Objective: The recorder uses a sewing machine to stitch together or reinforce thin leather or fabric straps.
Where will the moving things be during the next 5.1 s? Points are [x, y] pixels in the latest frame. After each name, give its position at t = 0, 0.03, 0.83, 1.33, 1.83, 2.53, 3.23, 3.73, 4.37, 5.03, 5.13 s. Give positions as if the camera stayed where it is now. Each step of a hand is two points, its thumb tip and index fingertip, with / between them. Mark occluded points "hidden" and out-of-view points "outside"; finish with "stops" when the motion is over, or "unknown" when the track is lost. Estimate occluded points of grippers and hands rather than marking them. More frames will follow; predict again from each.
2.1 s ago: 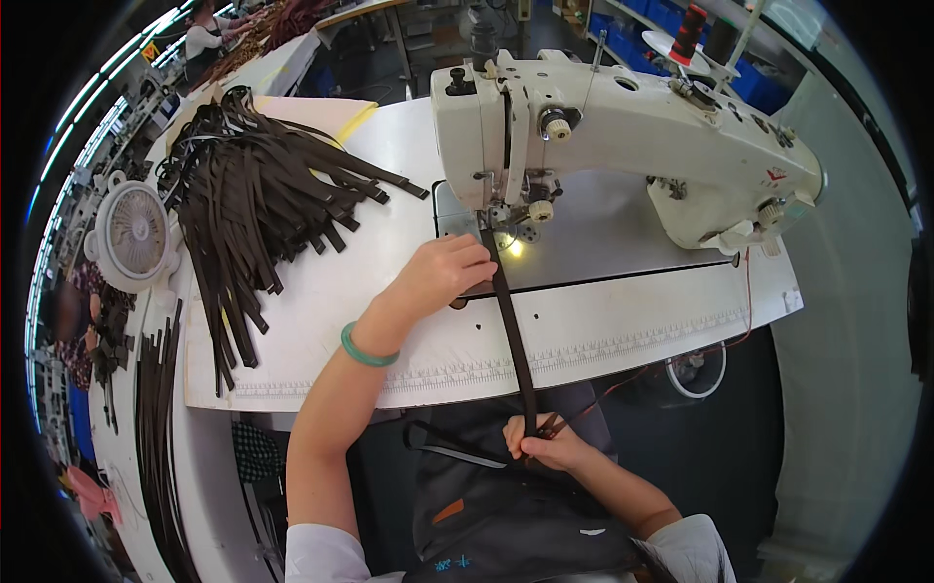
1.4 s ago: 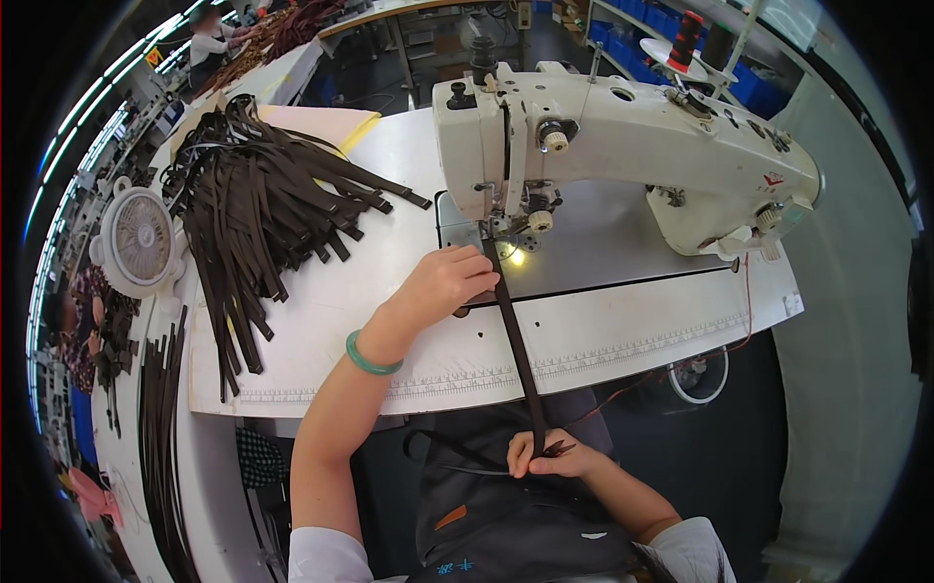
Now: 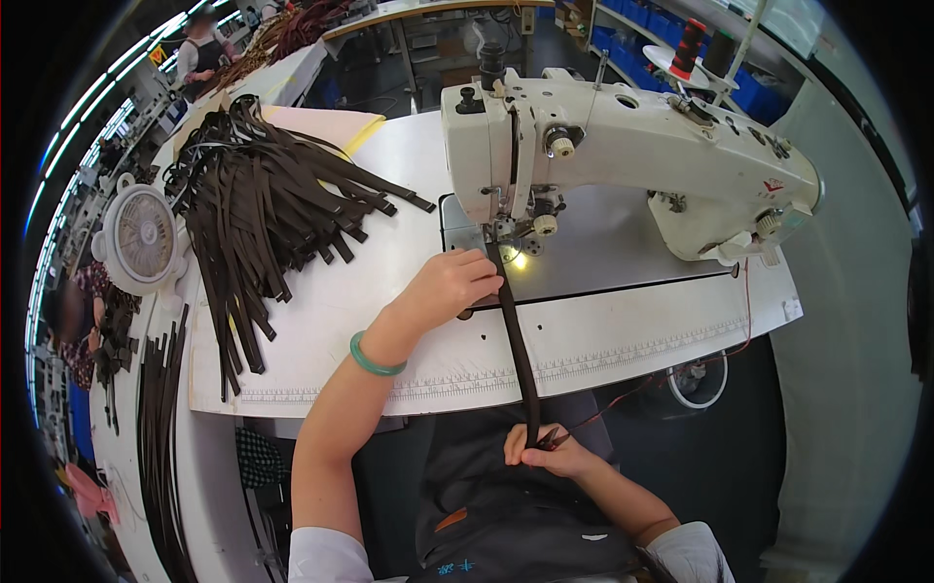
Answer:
dark brown strap: [518, 344] [518, 344] [519, 345] [520, 346] [523, 346] [522, 333] [512, 297] [498, 265] [496, 249] [491, 233] [493, 234]
thread snips on a red cord: [549, 440] [549, 440] [546, 444] [549, 447] [556, 444] [560, 415] [557, 298] [548, 324] [531, 293] [619, 312] [643, 306]
left hand: [489, 292]/[497, 283] [489, 292]/[497, 283] [491, 293]/[497, 283] [489, 292]/[496, 283] [489, 291]/[497, 282] [492, 295]/[500, 284] [491, 296]/[499, 287] [490, 315]/[496, 307] [490, 276]/[489, 271] [477, 234]/[488, 223] [478, 233]/[489, 222]
right hand: [523, 459]/[516, 463] [523, 460]/[516, 463] [521, 463]/[515, 464] [526, 472]/[521, 469] [537, 466]/[519, 465] [544, 424]/[512, 426] [549, 304]/[522, 293] [547, 319]/[523, 311] [543, 281]/[512, 273] [607, 305]/[593, 287] [628, 295]/[621, 277]

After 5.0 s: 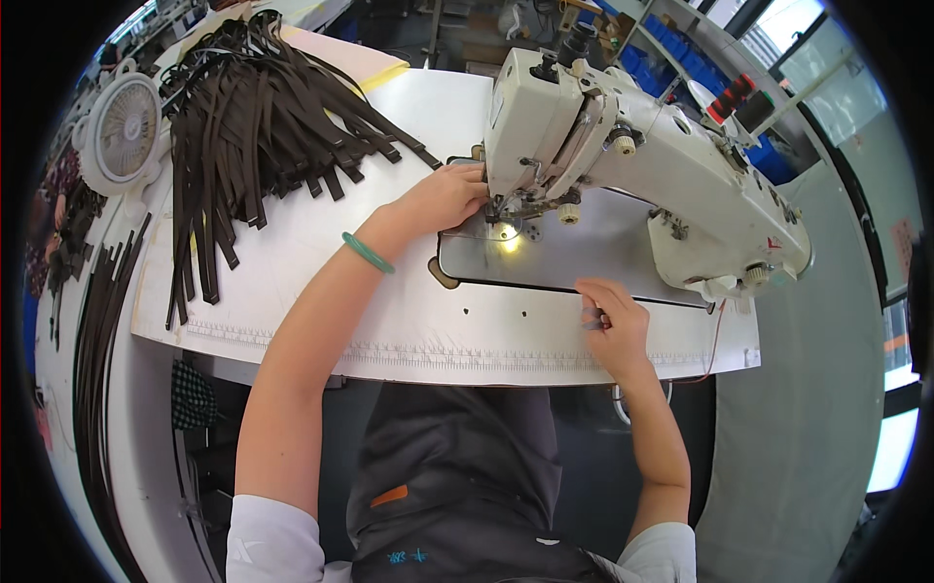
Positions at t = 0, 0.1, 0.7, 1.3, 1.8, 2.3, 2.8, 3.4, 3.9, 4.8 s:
dark brown strap: [489, 208] [491, 209] [481, 210] [405, 134] [410, 127] [404, 127] [408, 122] [408, 123] [394, 181] [379, 293]
thread snips on a red cord: [601, 318] [626, 318] hidden hidden hidden hidden hidden hidden hidden [512, 317]
left hand: [475, 205]/[489, 197] [477, 204]/[490, 197] [474, 204]/[483, 197] [471, 225]/[470, 221] [465, 233]/[484, 229] [463, 230]/[478, 225] [464, 228]/[479, 223] [466, 222]/[479, 218] [484, 284]/[485, 279] [478, 413]/[492, 386]
right hand: [590, 307]/[584, 287] [613, 303]/[612, 285] [804, 253]/[801, 256] [800, 267]/[794, 268] [805, 267]/[799, 264] [801, 266]/[793, 263] [809, 263]/[804, 261] [801, 267]/[793, 263] [795, 289]/[787, 286] [504, 307]/[488, 293]

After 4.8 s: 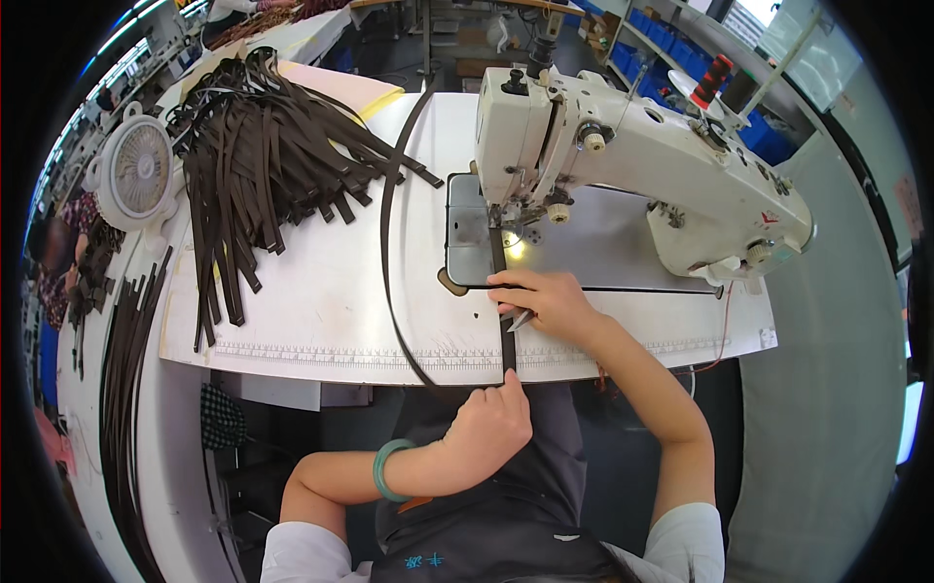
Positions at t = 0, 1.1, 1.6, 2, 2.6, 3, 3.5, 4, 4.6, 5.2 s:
dark brown strap: [391, 306] [511, 338] [510, 335] [504, 292] [503, 263] [501, 261] [497, 269] [495, 251] [498, 251] [497, 243]
dark brown strap: hidden hidden [109, 184] [301, 339] [205, 403] [315, 435] [385, 361] [449, 339] [459, 347] [461, 347]
left hand: [494, 413]/[505, 386] [288, 270]/[295, 253] [103, 269]/[98, 259] [390, 439]/[399, 429] [373, 466]/[388, 446] [348, 446]/[330, 400] [382, 300]/[420, 277] [484, 284]/[492, 264] [489, 288]/[495, 263] unknown
right hand: [512, 310]/[495, 298] [525, 321]/[508, 313] [525, 319]/[505, 312] [528, 316]/[507, 310] [526, 316]/[506, 308] [521, 320]/[503, 309] [516, 323]/[496, 312] [505, 324]/[498, 314] stops

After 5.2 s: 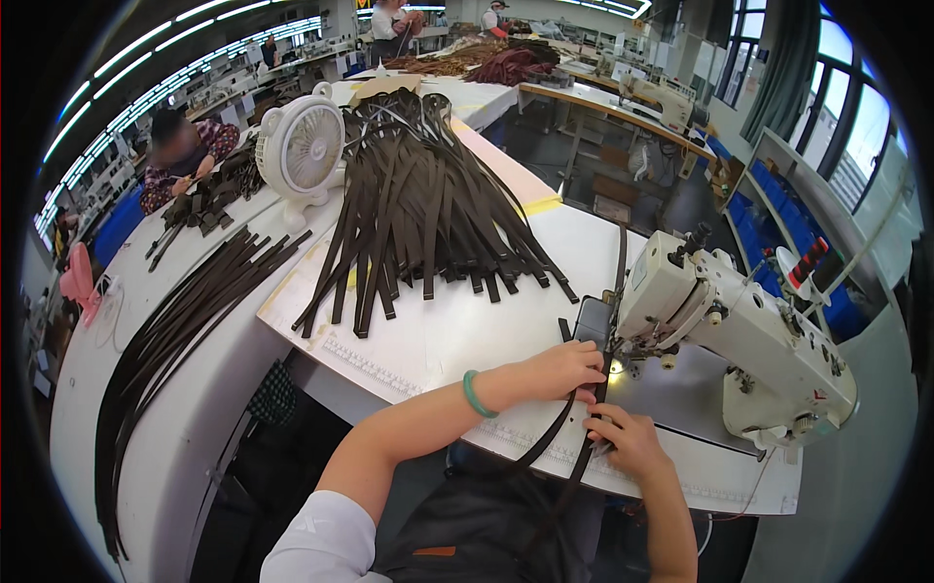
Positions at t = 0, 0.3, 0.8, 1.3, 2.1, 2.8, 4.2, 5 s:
dark brown strap: [606, 367] [607, 363] [606, 373] [612, 369] [611, 366] [609, 357] [606, 353] [607, 342]
thread snips on a red cord: [601, 446] [602, 447] [597, 449] [594, 449] [601, 446] [614, 407] [614, 447] [831, 438]
right hand: [601, 439]/[591, 427] [599, 440]/[590, 427] [595, 437]/[589, 427] [587, 438]/[587, 426] [597, 436]/[594, 428] [611, 398]/[608, 388] [616, 443]/[615, 434] [827, 416]/[833, 407]

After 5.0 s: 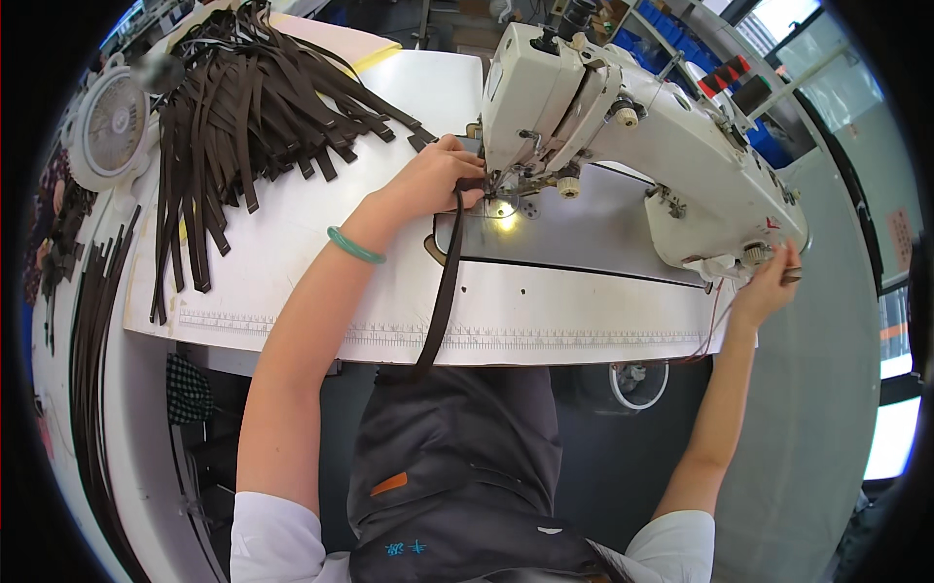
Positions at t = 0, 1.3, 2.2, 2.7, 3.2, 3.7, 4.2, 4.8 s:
dark brown strap: [486, 184] [494, 184] [456, 80] [476, 91] stops
dark brown strap: [442, 306] [438, 305] [448, 298] [456, 330] [468, 329] stops
left hand: [472, 198]/[482, 178] [472, 200]/[479, 180] [458, 160]/[467, 143] [475, 278]/[479, 228] [480, 236]/[481, 202] [480, 235]/[479, 202] [477, 233]/[480, 210] [476, 230]/[484, 205]
right hand: [780, 249]/[785, 239] [798, 251]/[791, 247] [801, 244]/[794, 244] [793, 254]/[784, 246] [811, 237]/[808, 241] [800, 252]/[792, 248] [793, 252]/[783, 246] [807, 250]/[802, 245]

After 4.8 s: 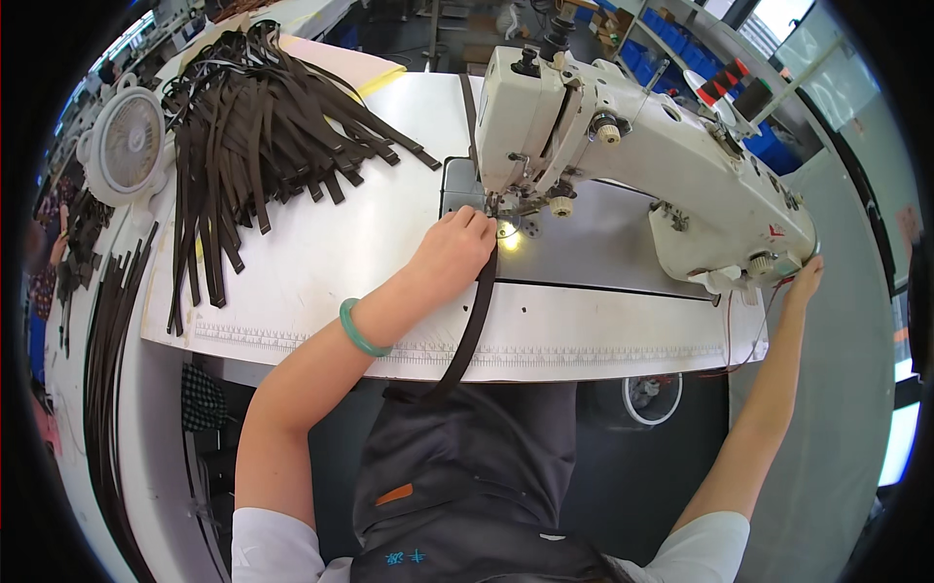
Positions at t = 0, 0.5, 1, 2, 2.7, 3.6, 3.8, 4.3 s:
dark brown strap: [468, 108] [468, 108] [462, 107] [455, 106] [282, 69] hidden hidden hidden
dark brown strap: [468, 341] [471, 342] [484, 344] [495, 336] [495, 336] [492, 329] [498, 340] [503, 357]
thread snips on a red cord: hidden hidden [731, 314] [513, 283] [453, 221] [467, 397] [501, 413] [518, 428]
left hand: [480, 249]/[488, 225] [475, 251]/[485, 230] [471, 277]/[486, 268] [468, 147]/[464, 139] [264, 107]/[276, 105] [109, 345]/[111, 327] [367, 319]/[386, 306] [476, 257]/[488, 252]
right hand: [818, 255]/[812, 251] [792, 266]/[780, 259] [732, 291]/[712, 287] [520, 283]/[500, 275] [459, 205]/[440, 209] [456, 387]/[431, 382] [475, 414]/[458, 418] [498, 442]/[481, 444]

